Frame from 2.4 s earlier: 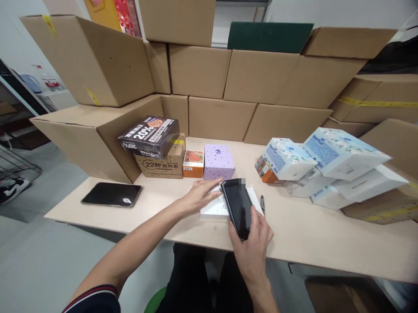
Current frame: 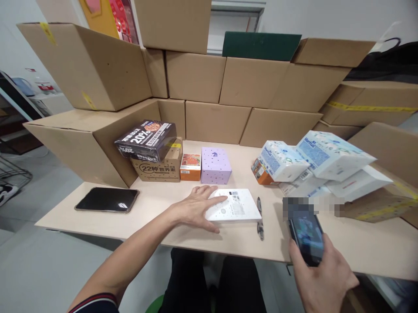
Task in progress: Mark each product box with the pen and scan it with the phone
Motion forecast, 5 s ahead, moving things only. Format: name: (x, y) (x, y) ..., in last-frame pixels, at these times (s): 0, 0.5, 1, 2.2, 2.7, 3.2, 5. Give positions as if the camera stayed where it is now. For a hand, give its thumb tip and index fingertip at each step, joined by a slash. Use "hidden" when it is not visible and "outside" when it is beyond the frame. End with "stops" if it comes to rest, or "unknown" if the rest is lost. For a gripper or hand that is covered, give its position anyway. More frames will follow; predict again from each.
flat white box: (232, 206) (234, 186) (204, 153) (198, 157) stops
blue and white tissue pack: (283, 161) (283, 161) (283, 161) (231, 195) (233, 194) (234, 203) (236, 216)
left hand: (217, 235)/(227, 198) (212, 209)/(224, 185) (222, 166)/(203, 158) (210, 178)/(214, 190) (214, 182)/(215, 191) (214, 184)/(203, 202) (218, 206)/(210, 210)
right hand: (293, 240)/(324, 233) (291, 239)/(312, 233) (290, 208)/(307, 192) (251, 212)/(246, 193) (244, 211)/(255, 193) (264, 211)/(257, 204) unknown

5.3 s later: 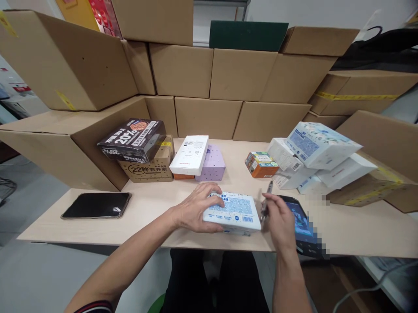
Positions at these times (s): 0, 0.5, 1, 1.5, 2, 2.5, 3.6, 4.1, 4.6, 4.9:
black handheld scanner phone: (301, 226) (301, 226) (301, 226) (301, 226) (301, 226) (301, 226) (287, 218) (233, 201) stops
black pen: (266, 203) (272, 191) (253, 196) (255, 190) (252, 189) (271, 200) (250, 192) stops
blue and white tissue pack: (232, 213) (230, 200) (226, 200) (226, 200) (226, 200) (230, 199) (229, 200) (217, 198) (217, 201) (217, 202)
left hand: (222, 228)/(222, 207) (227, 216)/(231, 203) (228, 215)/(232, 202) (229, 215)/(232, 203) (228, 215)/(232, 202) (227, 213)/(231, 200) (225, 214)/(228, 205) (217, 209)/(223, 206) (213, 203)/(221, 200) (214, 204)/(222, 200)
right hand: (268, 200)/(262, 195) (265, 184)/(255, 180) (234, 185)/(233, 183) (235, 183)/(235, 191) (234, 183)/(234, 192) (262, 192)/(259, 182) (280, 223)/(304, 215) (227, 215)/(250, 195) stops

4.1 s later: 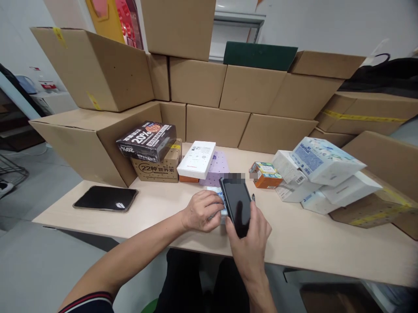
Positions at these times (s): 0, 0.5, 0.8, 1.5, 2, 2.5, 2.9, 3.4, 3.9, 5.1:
black handheld scanner phone: (236, 204) (236, 204) (237, 204) (238, 203) (239, 204) (252, 207) (288, 224) (282, 222) (289, 228) (289, 228)
blue and white tissue pack: (221, 202) (220, 205) (221, 205) (221, 205) (221, 204) (225, 205) (233, 206) (238, 213) (248, 161) (223, 153)
small orange and teal box: (266, 176) (266, 176) (266, 176) (266, 176) (266, 176) (266, 176) (266, 176) (266, 176) hidden (256, 175)
left hand: (220, 212)/(226, 210) (217, 206)/(224, 204) (218, 207)/(225, 204) (217, 210)/(225, 207) (217, 210)/(225, 208) (216, 210)/(226, 205) (226, 223)/(230, 197) (226, 226)/(233, 203) (214, 205)/(216, 186) (220, 205)/(221, 204)
right hand: (229, 219)/(253, 201) (227, 217)/(250, 201) (228, 217)/(251, 201) (228, 218)/(252, 201) (228, 218)/(253, 201) (241, 222)/(271, 206) (281, 231)/(304, 221) (258, 232)/(271, 204) (248, 169)/(267, 157) (258, 176)/(262, 168)

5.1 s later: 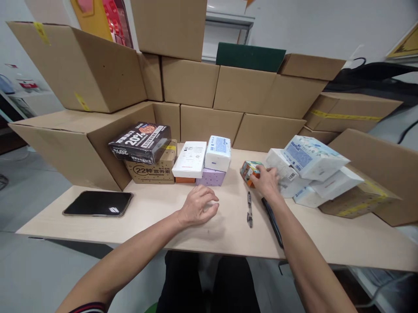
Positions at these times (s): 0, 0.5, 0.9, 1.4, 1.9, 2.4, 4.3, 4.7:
black pen: (250, 209) (250, 209) (250, 209) (250, 209) (250, 209) (250, 209) hidden (264, 203)
small orange and teal box: (251, 173) (230, 199) (225, 199) (228, 198) (226, 196) (225, 202) stops
left hand: (218, 204)/(218, 203) (215, 186)/(218, 191) (220, 194)/(213, 181) (219, 211)/(218, 179) (222, 211)/(219, 178) (210, 193)/(217, 186) (223, 221)/(229, 216) (225, 221)/(234, 217)
right hand: (253, 174)/(257, 167) (223, 217)/(233, 201) (231, 214)/(237, 201) (230, 214)/(239, 202) (220, 218)/(238, 198) (235, 211)/(233, 198) unknown

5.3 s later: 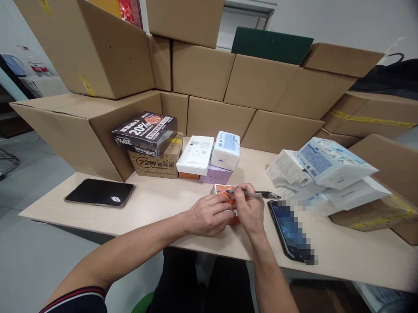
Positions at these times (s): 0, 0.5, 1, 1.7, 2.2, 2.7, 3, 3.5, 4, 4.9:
black handheld scanner phone: (291, 231) (291, 231) (291, 231) (291, 231) (283, 224) (281, 226) (259, 214) (238, 211) stops
black pen: (255, 195) (249, 192) (248, 192) (250, 207) (242, 223) stops
left hand: (227, 219)/(236, 217) (227, 218)/(235, 218) (228, 218)/(235, 219) (227, 217)/(233, 216) (228, 218)/(234, 216) (229, 214)/(234, 213) (225, 207)/(230, 199) (218, 193)/(220, 175) stops
right hand: (237, 187)/(236, 194) (234, 187)/(233, 195) (233, 187)/(233, 196) (257, 209)/(246, 193) (269, 225)/(290, 212) (273, 232)/(295, 223) (248, 229)/(274, 214) (228, 225)/(252, 209) (231, 227)/(255, 209) (231, 226)/(255, 208)

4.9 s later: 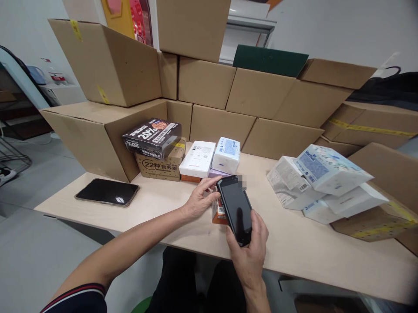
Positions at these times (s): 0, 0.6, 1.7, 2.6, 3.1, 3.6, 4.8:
black handheld scanner phone: (236, 209) (269, 221) (281, 235) stops
small orange and teal box: (220, 207) (228, 205) (245, 206) (242, 171) stops
blue and white tissue pack: (331, 170) (331, 170) (331, 170) (325, 165) (272, 194) (224, 197) (223, 205)
left hand: (219, 194)/(221, 176) (225, 207)/(223, 179) (230, 233)/(224, 183) (221, 210)/(231, 190) (212, 186)/(217, 181) (209, 182)/(211, 181) (202, 169)/(207, 180)
right hand: (229, 227)/(253, 210) (258, 232)/(285, 221) (243, 218)/(262, 197) (311, 166)/(349, 157) (283, 211)/(297, 191) (235, 213)/(248, 194) (242, 216)/(244, 203)

